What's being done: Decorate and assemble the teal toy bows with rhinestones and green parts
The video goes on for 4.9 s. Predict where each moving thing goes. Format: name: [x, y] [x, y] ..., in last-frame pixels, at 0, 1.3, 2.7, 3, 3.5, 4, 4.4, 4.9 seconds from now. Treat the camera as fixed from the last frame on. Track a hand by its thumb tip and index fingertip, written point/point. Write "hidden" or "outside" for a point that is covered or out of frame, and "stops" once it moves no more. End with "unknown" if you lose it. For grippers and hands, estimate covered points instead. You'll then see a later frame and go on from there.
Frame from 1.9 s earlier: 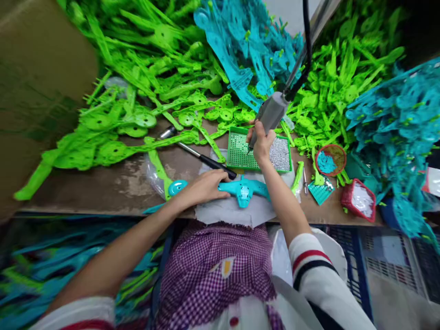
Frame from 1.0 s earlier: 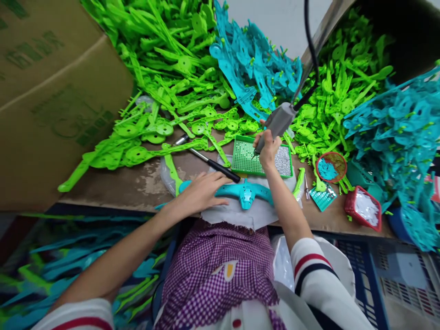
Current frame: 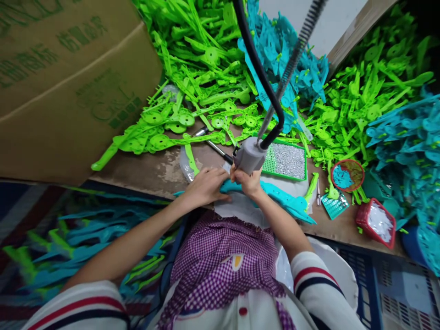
gray electric screwdriver: [247, 159] [240, 54] stops
teal toy bow with green tips: [256, 191] [258, 198] [264, 206] [260, 207] [257, 202] [259, 198] [262, 199] [265, 200]
left hand: [230, 198]/[230, 181] [189, 196]/[184, 187] [215, 232]/[205, 223] [216, 250]/[204, 239] [192, 248]/[201, 228] [203, 214]/[216, 212] [208, 213]/[219, 208] [214, 215]/[222, 212]
right hand: [232, 170]/[231, 173] [213, 212]/[211, 189] [226, 222]/[227, 206] [240, 230]/[233, 216] [237, 226]/[232, 210] [227, 215]/[222, 203] [225, 221]/[220, 199] [233, 216]/[223, 204]

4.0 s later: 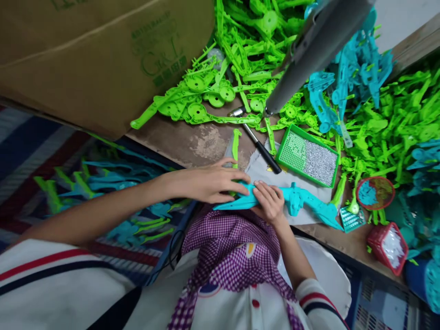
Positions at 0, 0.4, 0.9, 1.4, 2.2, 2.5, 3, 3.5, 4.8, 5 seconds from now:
gray electric screwdriver: [318, 50] [318, 50] [318, 50] [318, 50] [318, 50] [318, 50] [318, 50] [318, 50] [338, 127] [335, 127]
left hand: [235, 199]/[249, 201] [233, 197]/[245, 196] [236, 200]/[246, 200] [240, 203]/[249, 202] [240, 202]/[243, 203] [238, 201]/[252, 196] [223, 174]/[221, 154] [241, 181]/[238, 180] [248, 171]/[241, 170] [248, 170]/[242, 168]
right hand: [250, 204]/[250, 191] [248, 209]/[248, 186] [257, 207]/[250, 192] [258, 208]/[252, 194] [258, 207]/[252, 195] [257, 209]/[252, 192] [253, 201]/[252, 184] [255, 202]/[254, 183] [353, 125]/[321, 121] [353, 126]/[320, 124]

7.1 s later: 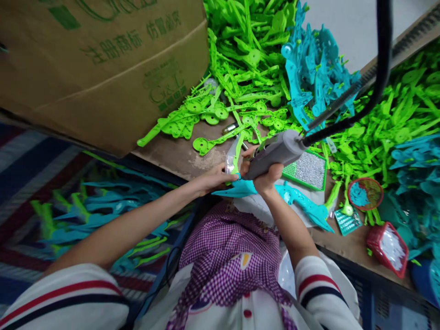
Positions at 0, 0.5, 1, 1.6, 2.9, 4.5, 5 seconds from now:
gray electric screwdriver: [274, 155] [259, 155] [321, 131] [316, 127] [261, 163] [242, 170] [255, 159]
left hand: [242, 179]/[237, 171] [241, 179]/[237, 171] [224, 192]/[215, 173] [219, 197]/[218, 192] [219, 194]/[218, 188] [222, 194]/[220, 188] [221, 193]/[217, 186]
right hand: [276, 168]/[245, 154] [254, 171]/[236, 170] [310, 126]/[306, 131] [307, 127]/[298, 131] [228, 182]/[222, 169] [207, 190]/[220, 188] [238, 173]/[235, 173]

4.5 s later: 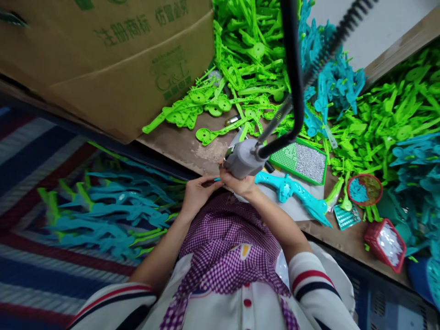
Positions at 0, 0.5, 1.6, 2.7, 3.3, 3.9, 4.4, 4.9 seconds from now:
gray electric screwdriver: [243, 159] [258, 147] [326, 129] [264, 158] [260, 123] [359, 143] [336, 93] hidden
left hand: [223, 183]/[221, 178] [222, 182]/[218, 176] [253, 183]/[254, 171] [247, 184]/[248, 174] unknown
right hand: [208, 176]/[221, 175] [239, 157]/[236, 160] [318, 124]/[305, 126] [241, 167]/[250, 165] [267, 150]/[276, 137] [349, 154]/[345, 156] [363, 180]/[363, 173] [334, 202]/[325, 211]

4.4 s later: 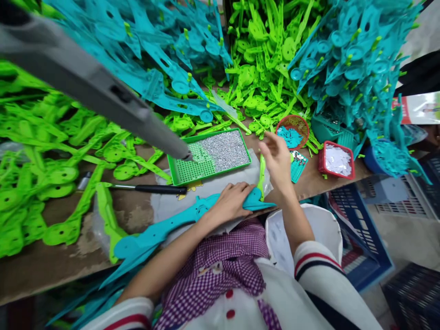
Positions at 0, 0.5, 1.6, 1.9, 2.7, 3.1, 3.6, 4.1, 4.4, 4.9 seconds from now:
gray electric screwdriver: [103, 87] hidden [161, 94] [195, 115] [209, 124] [211, 125] [230, 120] [278, 176] [274, 176] [281, 164]
teal toy bow with green tips: [201, 209] [196, 210] [191, 211] [192, 211] stops
left hand: [251, 210]/[256, 185] [252, 217]/[256, 191] [247, 208]/[251, 188] [248, 213]/[247, 193] [247, 215]/[245, 192] [249, 215]/[244, 192] [249, 214]/[247, 187] [249, 211]/[248, 187] [249, 210]/[248, 187] [250, 212]/[246, 190]
right hand: [258, 149]/[260, 136] [264, 176]/[267, 186] [166, 121]/[190, 87] [157, 133]/[171, 124] [181, 127]/[186, 134] [184, 126]/[188, 131] [203, 127]/[202, 129] [261, 188]/[252, 179] [244, 186]/[246, 179] [236, 165]/[231, 160]

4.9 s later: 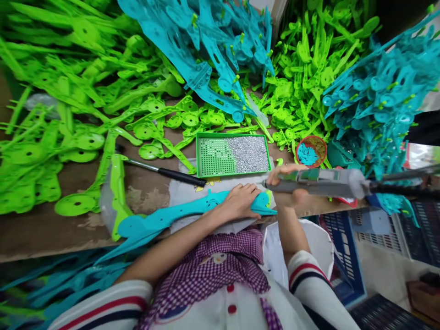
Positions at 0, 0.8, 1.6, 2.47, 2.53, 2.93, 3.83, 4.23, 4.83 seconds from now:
gray electric screwdriver: [318, 184] [249, 131] [325, 201] [324, 197] [324, 196] [340, 183] [309, 147] [313, 153] [269, 140]
teal toy bow with green tips: [208, 202] [210, 203] [212, 194] [212, 195] [214, 194] [216, 196] [216, 196] [215, 196] [208, 202]
left hand: [261, 217]/[260, 195] [262, 218]/[260, 194] [264, 205]/[267, 182] [264, 203]/[268, 179] [266, 207]/[270, 182] [284, 202]/[283, 204] [274, 193]/[277, 197] [281, 193]/[278, 195] [265, 201]/[272, 206]
right hand: [281, 177]/[268, 168] [234, 136]/[230, 139] [314, 208]/[296, 189] unknown

